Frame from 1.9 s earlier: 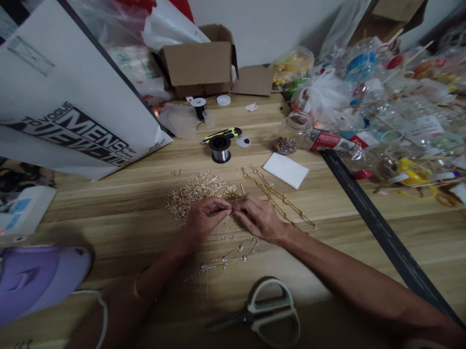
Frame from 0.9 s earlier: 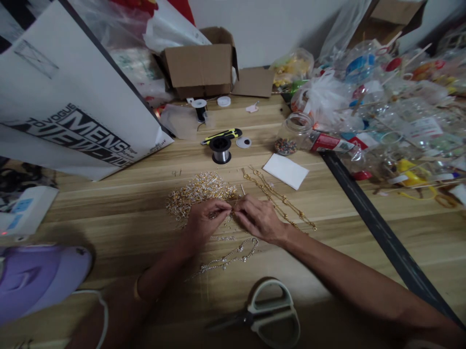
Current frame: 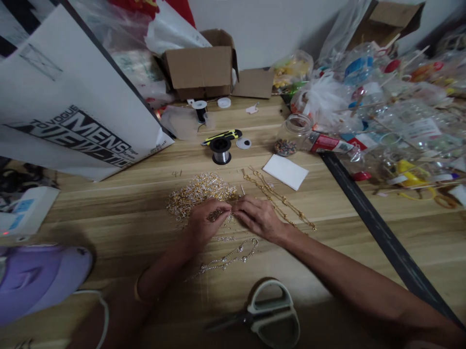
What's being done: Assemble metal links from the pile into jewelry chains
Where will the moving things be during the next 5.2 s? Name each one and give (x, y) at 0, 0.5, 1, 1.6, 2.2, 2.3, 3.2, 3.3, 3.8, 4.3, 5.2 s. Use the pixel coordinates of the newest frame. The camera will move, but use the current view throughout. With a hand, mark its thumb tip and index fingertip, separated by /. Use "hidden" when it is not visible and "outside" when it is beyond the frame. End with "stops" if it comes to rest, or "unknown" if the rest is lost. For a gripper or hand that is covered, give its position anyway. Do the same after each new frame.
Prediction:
left hand: (229, 211)/(231, 211) (230, 212)/(231, 214) (232, 213)/(232, 217) (233, 213)/(233, 218) (231, 210)/(229, 216) (231, 210)/(229, 215) (231, 211)/(230, 216) (228, 211)/(228, 214) (186, 212)/(186, 209) (200, 212)/(201, 216) unknown

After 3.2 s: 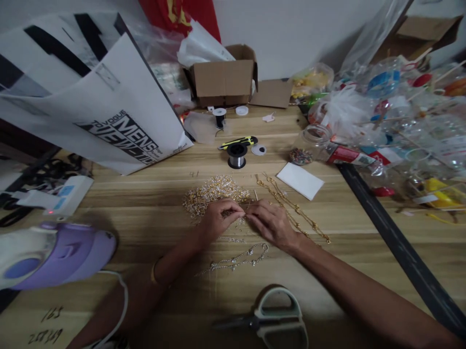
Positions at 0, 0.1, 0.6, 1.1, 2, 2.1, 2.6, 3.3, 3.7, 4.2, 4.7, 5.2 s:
left hand: (245, 213)/(244, 218) (242, 212)/(241, 216) (202, 209)/(202, 207) (215, 211)/(215, 215) unknown

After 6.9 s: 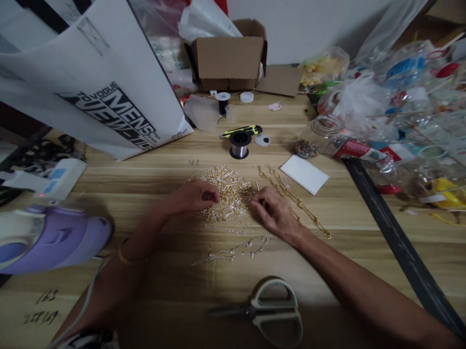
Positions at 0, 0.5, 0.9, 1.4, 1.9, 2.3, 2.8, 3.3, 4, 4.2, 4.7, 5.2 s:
left hand: (215, 203)/(216, 205) (215, 204)/(215, 210) (218, 203)/(216, 210) (219, 206)/(219, 211) (228, 209)/(221, 217) (219, 201)/(217, 207) (220, 206)/(219, 211) (222, 205)/(221, 211) (222, 204)/(220, 211) (223, 205)/(220, 213) stops

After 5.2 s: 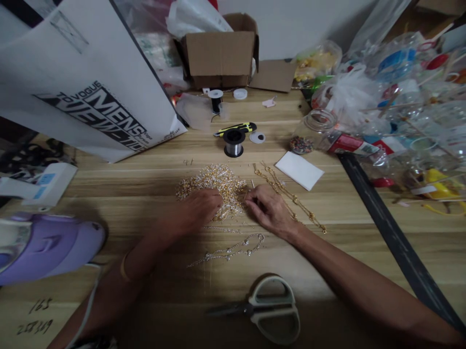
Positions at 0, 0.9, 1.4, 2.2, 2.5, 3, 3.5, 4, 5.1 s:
small metal link: hidden (222, 202) (239, 198) (241, 198) (241, 199) stops
left hand: (218, 206)/(215, 215) (221, 202)/(220, 206) (242, 201)/(238, 200) (242, 203)/(241, 199) (243, 202)/(241, 200) (242, 201)/(241, 200) (243, 203)/(242, 201) (243, 202)/(242, 202) (243, 206)/(243, 202)

